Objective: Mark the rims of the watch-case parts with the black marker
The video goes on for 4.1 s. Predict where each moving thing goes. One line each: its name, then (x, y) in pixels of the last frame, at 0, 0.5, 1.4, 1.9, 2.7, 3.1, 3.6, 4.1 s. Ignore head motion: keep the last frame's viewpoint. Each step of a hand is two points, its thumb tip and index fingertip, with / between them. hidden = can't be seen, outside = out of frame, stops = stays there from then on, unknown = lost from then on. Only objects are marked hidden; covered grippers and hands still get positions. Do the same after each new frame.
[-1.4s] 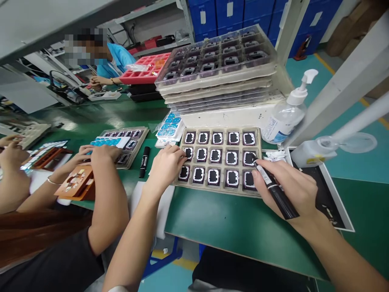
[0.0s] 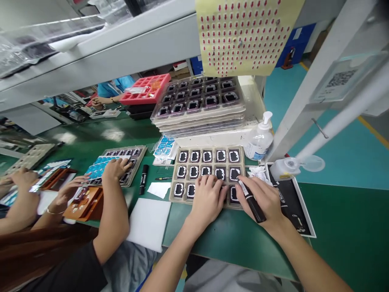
black marker: (251, 200) (254, 199) (254, 194) stops
left hand: (226, 187)/(224, 184) (217, 185)/(219, 179) (236, 191)/(237, 184) (240, 189)/(240, 186) (238, 168)/(236, 167) (239, 166)/(235, 165) (229, 165)/(225, 166) (224, 166)/(223, 165)

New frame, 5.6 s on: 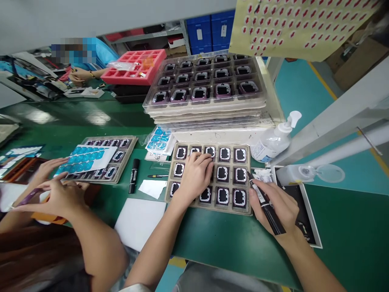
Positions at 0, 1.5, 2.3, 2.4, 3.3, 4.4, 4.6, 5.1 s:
left hand: (212, 164)/(215, 161) (206, 156)/(203, 152) (206, 160)/(208, 155) (206, 161)/(211, 156) (226, 163)/(226, 161) (208, 160)/(204, 161) (204, 159)/(203, 161) (201, 161)/(205, 163)

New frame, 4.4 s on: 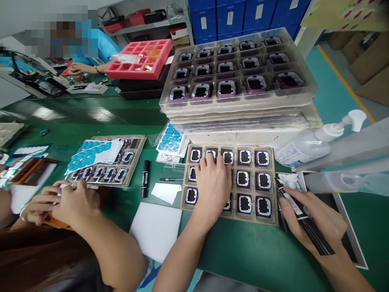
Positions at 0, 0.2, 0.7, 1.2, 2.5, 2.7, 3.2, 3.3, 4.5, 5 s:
left hand: (228, 165)/(223, 165) (223, 163)/(223, 165) (221, 166)/(224, 167) (220, 165)/(224, 167) (234, 167)/(228, 168) (234, 166)/(228, 168) (213, 155)/(210, 161) (213, 156)/(211, 160) (208, 158)/(209, 146) (205, 157)/(207, 154)

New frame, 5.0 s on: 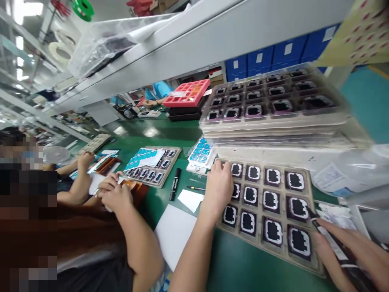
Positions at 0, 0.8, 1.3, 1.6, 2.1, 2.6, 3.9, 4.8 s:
black marker: (357, 276) (348, 274) (347, 269) (346, 272) (346, 273) (350, 275) (350, 284) (381, 291)
left hand: (229, 172)/(231, 170) (217, 171)/(223, 170) (216, 172)/(221, 175) (218, 175)/(222, 174) (219, 173)/(221, 180) (219, 176)/(223, 178) (256, 203)/(253, 197) (276, 214)/(276, 213)

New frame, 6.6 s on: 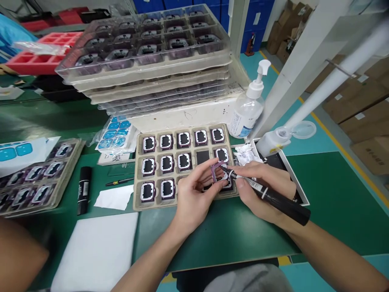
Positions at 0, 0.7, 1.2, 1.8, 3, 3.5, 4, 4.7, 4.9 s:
black marker: (266, 194) (264, 192) (262, 193) (261, 193) (279, 189) (278, 187) (277, 186) (272, 186) (266, 192)
purple watch case with white rim: (218, 172) (219, 173) (219, 173) (219, 173) (206, 159) (202, 158) stops
purple watch case with white rim: (227, 184) (227, 184) (227, 184) (227, 184) (227, 184) (227, 184) (227, 179) (216, 171) (217, 171)
left hand: (227, 181)/(219, 159) (226, 181)/(218, 160) (225, 181)/(219, 160) (224, 181)/(219, 161) (210, 168)/(206, 151) (224, 182)/(221, 177) (228, 185)/(226, 187) (221, 183)/(213, 152) (220, 182)/(213, 151)
right hand: (239, 180)/(233, 174) (237, 178)/(230, 175) (235, 178)/(229, 174) (234, 179)/(230, 176) (247, 171)/(245, 164) (248, 169)/(245, 163) (248, 168)/(246, 160) (242, 175)/(240, 167) (238, 180)/(233, 174)

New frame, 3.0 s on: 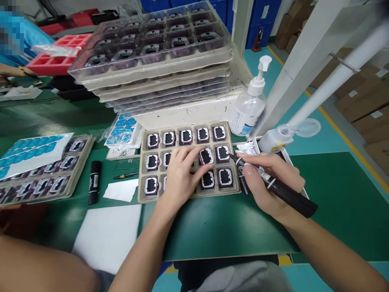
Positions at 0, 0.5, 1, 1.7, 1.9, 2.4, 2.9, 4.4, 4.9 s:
black marker: (275, 186) (274, 184) (273, 183) (268, 183) (262, 188) (257, 190) (255, 189) hidden hidden
purple watch case with white rim: (225, 177) (225, 177) (225, 176) (211, 167) (212, 167) (215, 168) (216, 168) (223, 178) (223, 177)
left hand: (210, 165)/(206, 148) (223, 179)/(220, 174) (227, 182)/(225, 184) (220, 179)/(212, 148) (219, 178)/(212, 147) (218, 178)/(215, 151) (218, 178)/(216, 151) (226, 180)/(229, 164) (194, 161)/(191, 161)
right hand: (244, 168)/(242, 161) (245, 166)/(243, 159) (246, 164)/(244, 157) (240, 171)/(237, 163) (235, 176)/(230, 170) (233, 176)/(227, 171) (232, 175)/(226, 170) unknown

